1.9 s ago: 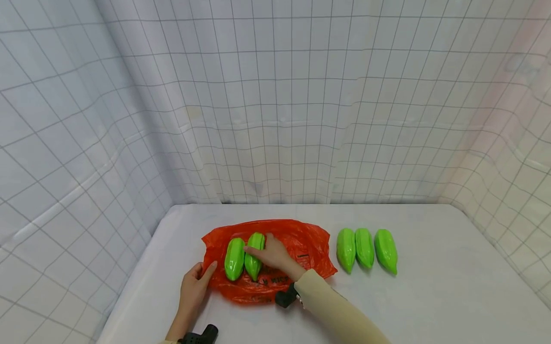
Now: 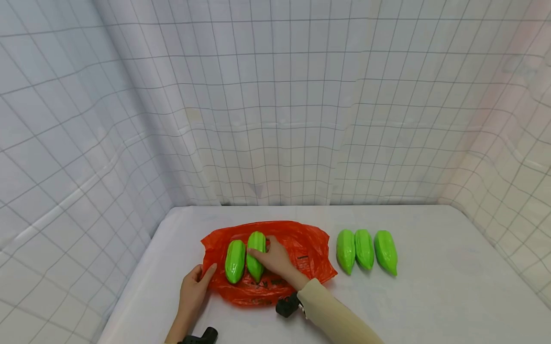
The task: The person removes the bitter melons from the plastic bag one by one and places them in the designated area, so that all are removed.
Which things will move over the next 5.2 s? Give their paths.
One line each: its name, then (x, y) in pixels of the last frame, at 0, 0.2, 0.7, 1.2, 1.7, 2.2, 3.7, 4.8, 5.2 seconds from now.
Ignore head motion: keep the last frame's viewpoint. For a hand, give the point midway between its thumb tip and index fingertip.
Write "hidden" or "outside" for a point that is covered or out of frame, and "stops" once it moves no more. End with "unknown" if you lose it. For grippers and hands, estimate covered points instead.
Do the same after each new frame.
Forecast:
green bitter melon: (256, 255) (257, 253) (258, 247) (261, 241) (269, 235) (279, 231) (340, 219) (388, 223) (399, 227)
right hand: (248, 243) (249, 242) (252, 234) (255, 228) (262, 223) (273, 220) (336, 208) (383, 214) (392, 221)

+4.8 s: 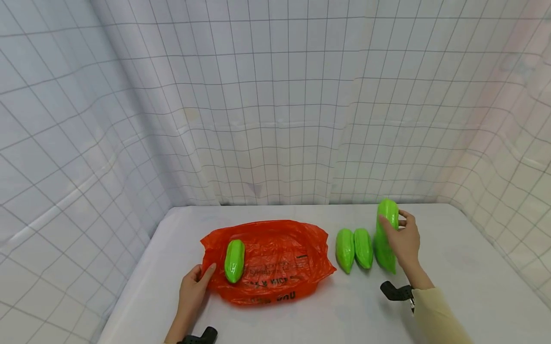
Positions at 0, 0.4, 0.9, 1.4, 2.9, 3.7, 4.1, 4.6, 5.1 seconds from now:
green bitter melon: (387, 222) (397, 226) (400, 234) (402, 240) (401, 242) stops
right hand: (382, 212) (391, 219) (395, 229) (396, 234) (398, 237) (383, 219) (359, 215) (320, 214) (292, 218)

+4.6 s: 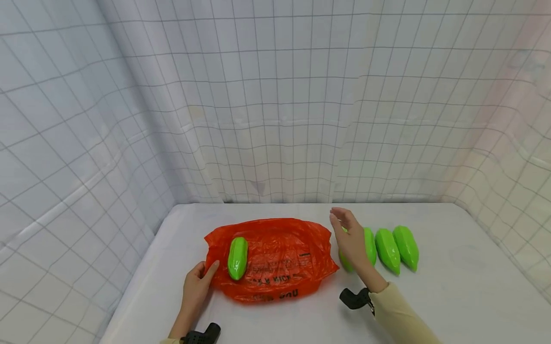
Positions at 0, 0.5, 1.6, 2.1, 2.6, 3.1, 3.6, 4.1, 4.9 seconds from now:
right hand: (323, 213) (295, 217) (250, 232) (241, 236) (238, 238) (237, 240) (235, 243) (232, 244) (229, 245)

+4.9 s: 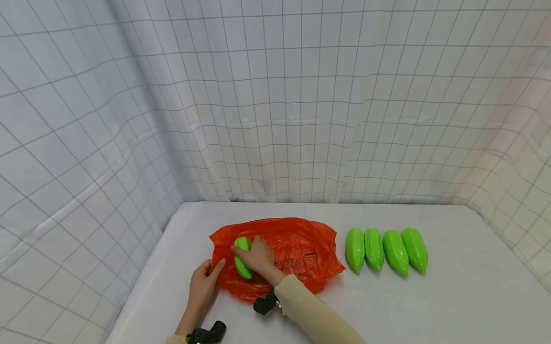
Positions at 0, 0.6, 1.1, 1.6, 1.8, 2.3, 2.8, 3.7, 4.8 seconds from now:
green bitter melon: (243, 258) (246, 255) (252, 250) (259, 244) (261, 241) (269, 238) (279, 234) (309, 225) (350, 220)
right hand: (235, 244) (238, 240) (242, 235) (250, 228) (253, 226) (259, 221) (270, 217) (300, 208) (344, 203)

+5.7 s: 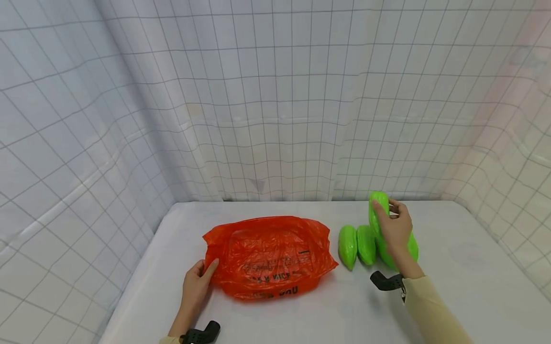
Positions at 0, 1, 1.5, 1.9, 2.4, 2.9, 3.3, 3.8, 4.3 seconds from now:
green bitter melon: (379, 215) (414, 220) (423, 228) (423, 233) (423, 239) stops
right hand: (373, 200) (410, 209) (418, 217) (418, 223) (417, 228) stops

